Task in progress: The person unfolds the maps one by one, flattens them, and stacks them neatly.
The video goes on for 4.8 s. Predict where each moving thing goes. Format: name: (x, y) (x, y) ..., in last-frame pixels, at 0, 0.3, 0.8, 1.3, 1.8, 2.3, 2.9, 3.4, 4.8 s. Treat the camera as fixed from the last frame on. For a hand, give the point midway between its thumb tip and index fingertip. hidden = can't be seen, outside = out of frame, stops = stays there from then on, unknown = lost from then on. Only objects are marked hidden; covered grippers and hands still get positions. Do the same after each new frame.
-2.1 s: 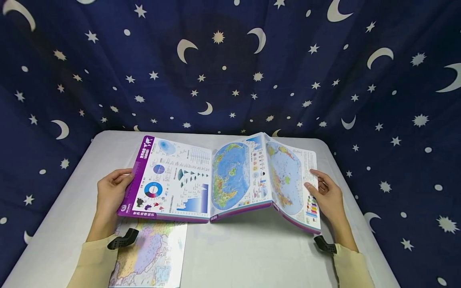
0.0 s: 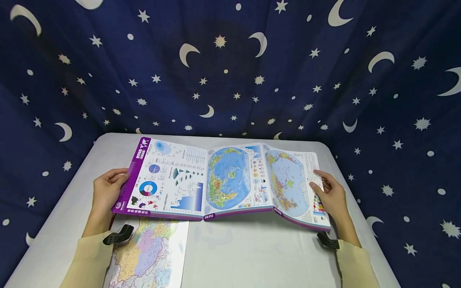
right hand: (322, 177) (322, 177) (322, 174) (321, 172) (319, 168) (319, 167) (319, 169) (328, 177) (328, 190)

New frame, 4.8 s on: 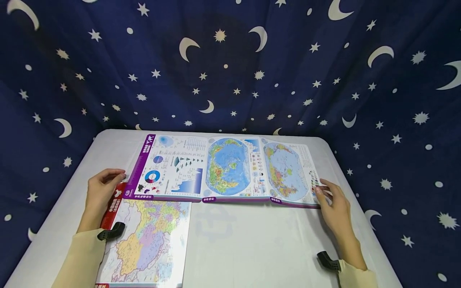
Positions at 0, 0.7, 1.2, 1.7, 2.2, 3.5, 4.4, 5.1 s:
left hand: (129, 172) (125, 177) (123, 179) (119, 183) (116, 186) (113, 195) (115, 201) (116, 203)
right hand: (327, 185) (320, 192) (314, 196) (302, 200) (291, 206) (263, 218) (238, 227) (227, 230)

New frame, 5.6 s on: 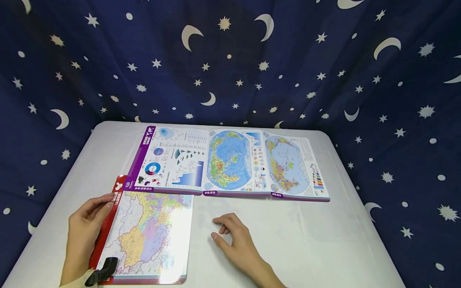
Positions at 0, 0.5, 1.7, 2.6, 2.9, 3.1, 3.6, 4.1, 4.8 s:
left hand: (117, 200) (117, 201) (115, 209) (106, 217) (105, 219) (104, 220) (104, 225) (105, 230) (105, 234)
right hand: (220, 230) (209, 235) (200, 243) stops

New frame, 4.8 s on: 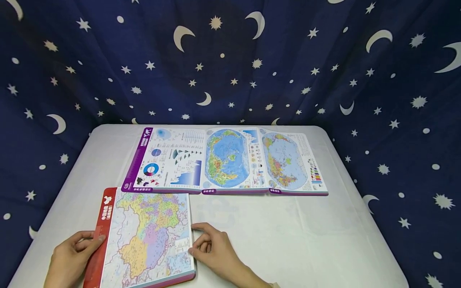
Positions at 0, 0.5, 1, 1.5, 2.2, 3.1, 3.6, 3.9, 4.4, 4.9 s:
red-edged folding China map: (143, 238) (142, 241) (141, 241) (140, 243) (139, 245) (141, 243) (144, 242) (147, 241) (154, 240) (163, 237)
left hand: (106, 235) (105, 242) (107, 244) (106, 245) (104, 249) (104, 250) (105, 250) (104, 250) (101, 250) (100, 248)
right hand: (196, 241) (197, 248) (196, 242) (193, 256) (190, 275) (198, 272) (205, 270) (211, 269) (224, 264) (240, 255)

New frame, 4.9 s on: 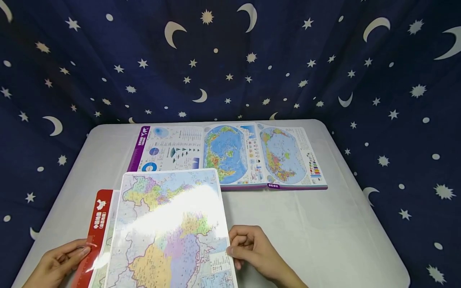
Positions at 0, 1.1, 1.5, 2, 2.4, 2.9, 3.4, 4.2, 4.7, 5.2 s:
red-edged folding China map: (162, 235) (178, 228) (186, 224) (193, 222) (196, 221) (199, 220) (202, 218) (205, 213) (207, 210) (208, 207)
left hand: (100, 247) (91, 242) (91, 240) (92, 237) (92, 237) (90, 236) (91, 233) (89, 231) (87, 230) (89, 226)
right hand: (237, 252) (269, 233) (278, 228) (290, 222) (294, 220) (301, 215) (308, 211) (316, 208) (320, 207) (321, 206)

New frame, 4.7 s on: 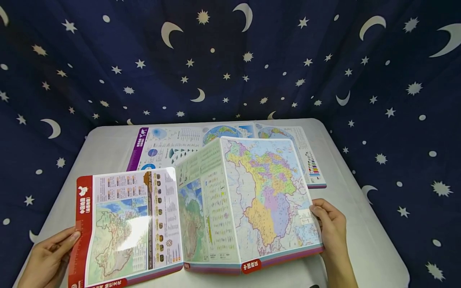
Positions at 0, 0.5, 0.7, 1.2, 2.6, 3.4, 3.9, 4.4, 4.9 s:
red-edged folding China map: (205, 210) (206, 207) (207, 205) (209, 203) (213, 197) (214, 195) stops
left hand: (85, 231) (87, 228) (90, 225) (91, 223) (90, 217) (90, 212) (89, 210) (88, 206) (89, 202)
right hand: (318, 206) (319, 204) (320, 204) (323, 202) (332, 196) (335, 195) (337, 193) stops

